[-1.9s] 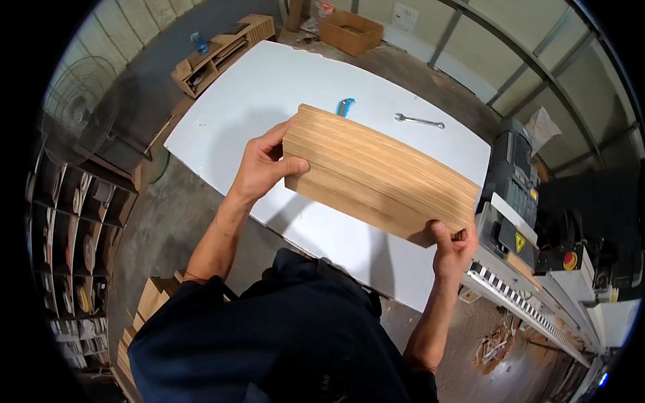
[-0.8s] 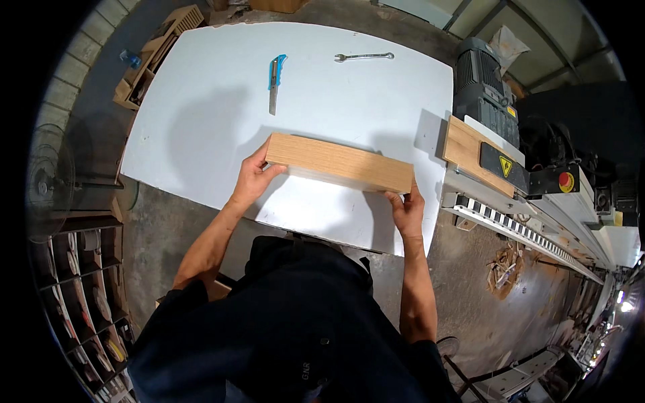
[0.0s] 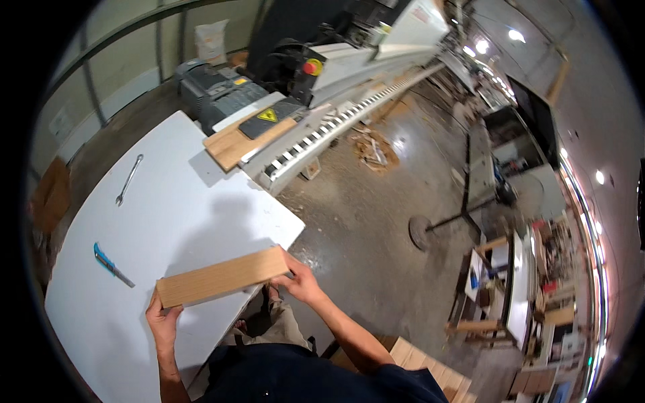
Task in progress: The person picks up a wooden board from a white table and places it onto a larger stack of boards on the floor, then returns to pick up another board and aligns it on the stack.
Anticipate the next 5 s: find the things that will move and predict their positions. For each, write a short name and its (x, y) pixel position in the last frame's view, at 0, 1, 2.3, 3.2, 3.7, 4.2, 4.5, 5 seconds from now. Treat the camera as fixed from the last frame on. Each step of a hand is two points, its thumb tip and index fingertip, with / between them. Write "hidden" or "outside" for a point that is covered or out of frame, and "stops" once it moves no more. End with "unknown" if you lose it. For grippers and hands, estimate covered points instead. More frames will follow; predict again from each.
bundle of short wooden boards: (223, 277) outside outside outside stops
left hand: (178, 308)/(166, 285) outside outside outside outside outside stops
right hand: (274, 280)/(278, 250) outside outside outside outside outside outside outside

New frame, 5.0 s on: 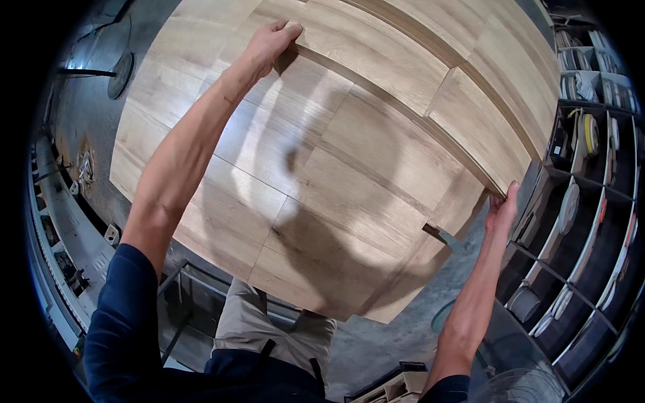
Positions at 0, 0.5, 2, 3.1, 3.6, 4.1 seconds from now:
bundle of short wooden boards: (371, 58) (366, 59) (374, 56) (69, 168) (69, 168) hidden
left hand: (304, 26)/(303, 29) (413, 140)/(412, 133) (303, 26)/(304, 32) (248, 177)/(253, 189) (187, 374)/(185, 369) (170, 389)/(170, 389)
right hand: (517, 184)/(507, 181) (516, 193)/(504, 184) (520, 178)/(512, 172) (393, 295)/(391, 286) (258, 300)/(262, 297) (212, 323)/(219, 324)

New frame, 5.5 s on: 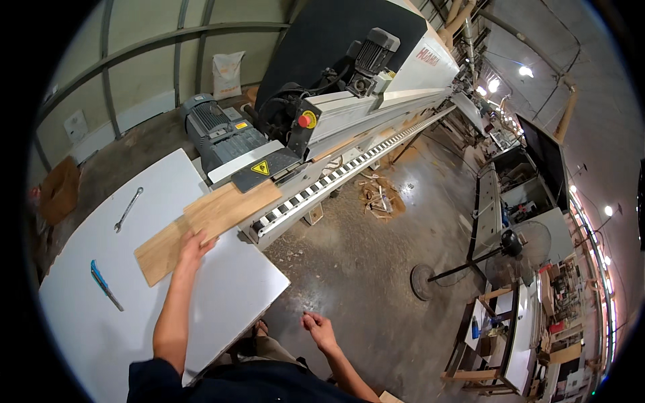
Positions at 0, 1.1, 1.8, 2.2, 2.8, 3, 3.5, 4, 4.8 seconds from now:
wooden board stack: (161, 252) (161, 252) (161, 252) (161, 252) (161, 252) (161, 252) (161, 252) (161, 252) (175, 248)
short oak-look board: (230, 207) (97, 355) (113, 390) (106, 326) (155, 284) (165, 274) (166, 252) hidden hidden
short oak-look board: hidden hidden (205, 211) (205, 211) (205, 211) (205, 211) (198, 207) (157, 248) (165, 250)
left hand: (204, 231)/(205, 227) (91, 336)/(92, 325) (107, 396)/(113, 387) (93, 341)/(109, 343) (124, 290)/(136, 295) (132, 281)/(144, 287) (148, 265)/(142, 264) (156, 268)/(158, 263) (144, 272)/(139, 271)
right hand: (306, 316)/(302, 316) (193, 240)/(186, 231) (132, 238)/(131, 252) (161, 215)/(161, 230) (211, 235)/(210, 236) (234, 221)/(232, 226) (227, 216)/(227, 219) (187, 268)/(185, 273) (208, 256)/(206, 256)

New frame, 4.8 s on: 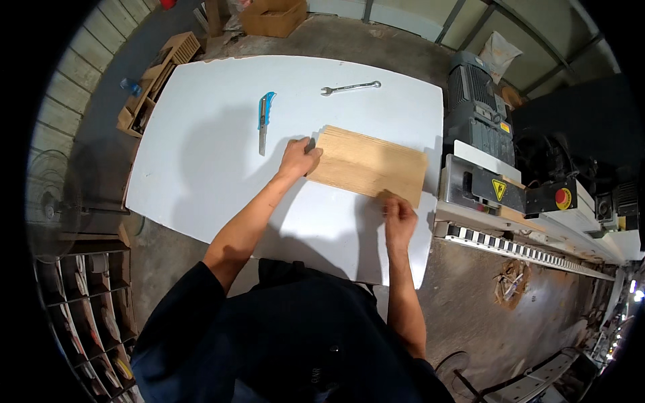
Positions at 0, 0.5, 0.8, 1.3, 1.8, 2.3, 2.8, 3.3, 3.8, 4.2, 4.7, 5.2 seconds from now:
wooden board stack: (371, 166) (381, 161) (375, 186) (326, 262) stops
short oak-look board: (369, 167) (376, 158) (364, 182) (370, 195) hidden hidden hidden hidden hidden hidden hidden hidden
short oak-look board: hidden (490, 200) (490, 200) (474, 197) (390, 220) (242, 310) (232, 327) (320, 292) (253, 300) (226, 286) (341, 194) (368, 193)
left hand: (318, 148)/(313, 141) (330, 145)/(326, 151) (315, 169)/(310, 174) (341, 179)/(335, 160) (339, 164)/(342, 163) (296, 157)/(297, 157) (273, 171)/(271, 168) (252, 174)/(263, 171) (229, 159)/(239, 113) (195, 178)/(210, 123) (286, 153)/(273, 114) (331, 158)/(318, 141)
right hand: (389, 201)/(387, 198) (421, 178)/(418, 178) (408, 200)/(409, 202) (439, 185)/(432, 182) (372, 222)/(369, 222) (439, 219)/(437, 213) (434, 223)/(434, 211) (430, 224)/(437, 209) (434, 212)/(449, 199) (421, 212)/(443, 190) (410, 205)/(423, 191) (413, 209)/(426, 202)

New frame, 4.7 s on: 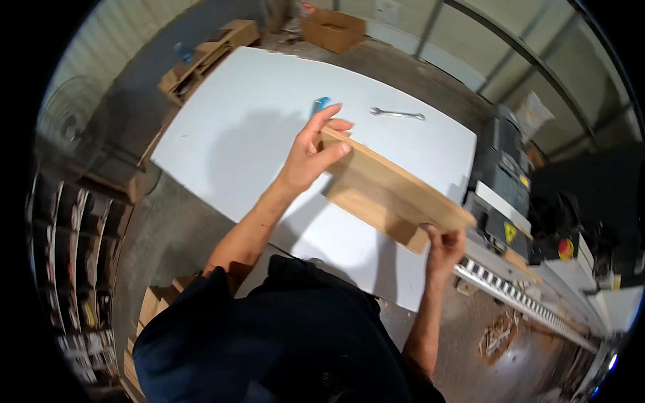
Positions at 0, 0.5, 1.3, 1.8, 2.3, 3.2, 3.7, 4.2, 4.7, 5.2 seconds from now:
short oak-look board: (395, 186) (395, 207) (366, 190) hidden hidden hidden hidden hidden hidden hidden
short oak-look board: hidden (491, 241) (452, 221) (410, 193) (409, 164) (405, 167) (410, 177) (395, 188) (392, 190) (393, 195)
left hand: (346, 146)/(340, 111) (369, 171)/(360, 153) (413, 205)/(412, 203) (363, 160)/(368, 161) (317, 128)/(337, 142) (313, 131)/(330, 149) (309, 132)/(335, 148) (325, 142)/(338, 135) (326, 149)/(334, 145) (334, 152)/(341, 146)
right hand: (433, 227)/(446, 218) (430, 237)/(443, 233) (428, 233)/(429, 227) (468, 232)/(483, 215) (486, 214)/(482, 211) (485, 213)/(478, 213) (491, 220)/(489, 213) (457, 252)/(474, 228) (453, 243)/(459, 225) (453, 244)/(456, 231)

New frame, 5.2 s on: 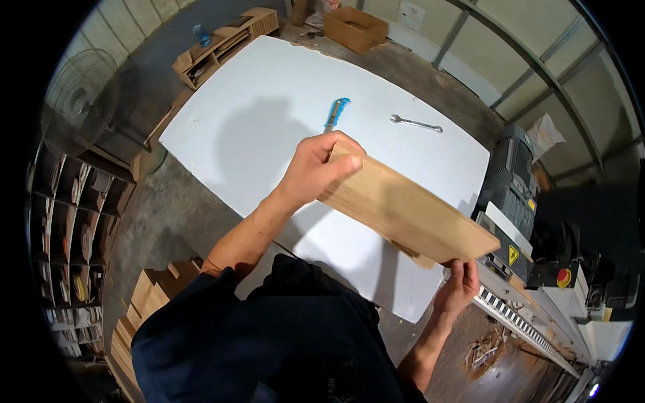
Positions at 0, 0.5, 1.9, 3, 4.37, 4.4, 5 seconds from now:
wooden board stack: (415, 257) (415, 257) (415, 257) (394, 209) (401, 191) (400, 192) (397, 195)
short oak-look board: hidden (499, 263) (401, 222) hidden hidden hidden hidden
left hand: (357, 161)/(363, 156) (374, 169)/(366, 172) (371, 193)/(368, 190) (346, 206)/(348, 168) (348, 200)/(341, 157) stops
right hand: (459, 261)/(463, 248) (432, 251)/(440, 250) (370, 239)/(360, 234) (412, 252)/(446, 229) (420, 236)/(450, 214) (420, 235)/(450, 213) (419, 235)/(440, 218)

